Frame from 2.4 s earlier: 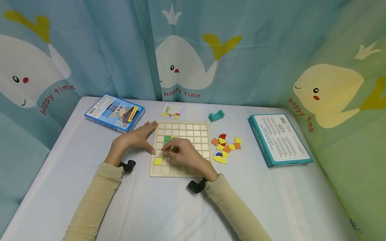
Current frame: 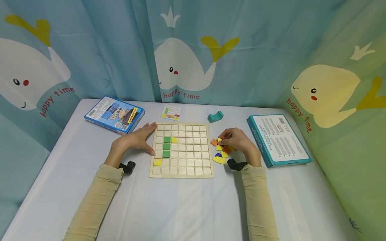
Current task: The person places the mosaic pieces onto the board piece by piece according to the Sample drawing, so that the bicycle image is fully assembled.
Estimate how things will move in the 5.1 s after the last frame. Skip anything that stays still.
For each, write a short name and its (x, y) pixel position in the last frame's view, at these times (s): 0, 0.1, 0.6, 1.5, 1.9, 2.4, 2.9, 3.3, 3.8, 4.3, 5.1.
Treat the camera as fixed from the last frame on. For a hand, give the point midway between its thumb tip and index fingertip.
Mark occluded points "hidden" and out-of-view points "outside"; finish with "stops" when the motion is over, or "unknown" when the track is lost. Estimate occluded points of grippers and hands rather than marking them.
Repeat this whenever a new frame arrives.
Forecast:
yellow quarter-circle tile: (220, 141) (220, 141) (219, 141) (202, 144) (191, 150) (179, 155) (169, 158) (168, 160) (165, 161) stops
right hand: (227, 141) (227, 141) (226, 140) (207, 142) (198, 147) (188, 152) (179, 156) (176, 157) (172, 159) (170, 160) (178, 156)

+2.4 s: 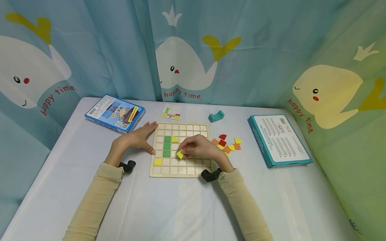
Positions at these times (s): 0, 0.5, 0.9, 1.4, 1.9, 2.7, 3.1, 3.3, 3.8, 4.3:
yellow quarter-circle tile: (180, 155) (170, 158) (168, 160) (165, 161) stops
right hand: (188, 152) (179, 156) (177, 157) (173, 158) (170, 160) (178, 155) (201, 155) (212, 153) (226, 149) (226, 149)

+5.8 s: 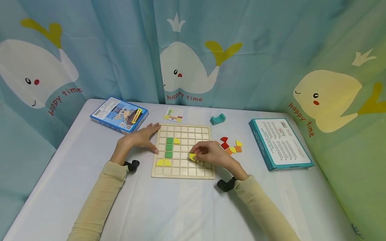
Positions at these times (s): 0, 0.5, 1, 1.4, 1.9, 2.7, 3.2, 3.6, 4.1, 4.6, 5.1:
yellow quarter-circle tile: (192, 157) (178, 159) (166, 164) (159, 168) stops
right hand: (201, 156) (184, 159) (172, 162) (165, 166) (164, 168) (175, 164) (198, 161) (217, 159) (224, 161) stops

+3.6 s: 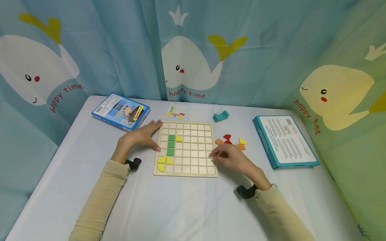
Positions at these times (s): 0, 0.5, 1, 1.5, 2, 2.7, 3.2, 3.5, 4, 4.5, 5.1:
yellow quarter-circle tile: (220, 158) (220, 158) (220, 159) (220, 160) (206, 159) (185, 161) (170, 166) stops
right hand: (220, 158) (227, 159) (228, 160) (226, 160) (213, 158) (194, 160) (178, 165) (176, 167) (176, 165) (179, 163) (205, 159)

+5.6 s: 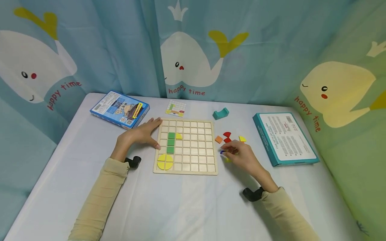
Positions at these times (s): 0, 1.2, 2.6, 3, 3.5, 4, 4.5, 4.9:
orange square tile: (218, 139) (219, 139) (208, 144) (198, 146) (188, 151) (181, 156) (178, 157) (178, 158)
right hand: (230, 152) (228, 140) (217, 142) (208, 146) (199, 150) (190, 157) (186, 159) (187, 160)

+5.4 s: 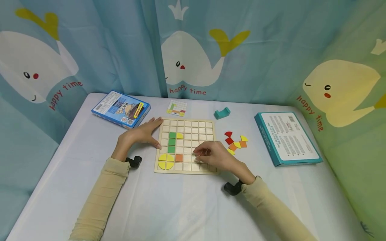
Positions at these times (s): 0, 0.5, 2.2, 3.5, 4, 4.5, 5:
orange square tile: (232, 147) hidden (233, 147) (213, 147) (202, 151) (192, 155) (187, 157)
right hand: (203, 157) (222, 153) (240, 148) (223, 147) (213, 151) (202, 156) (196, 159)

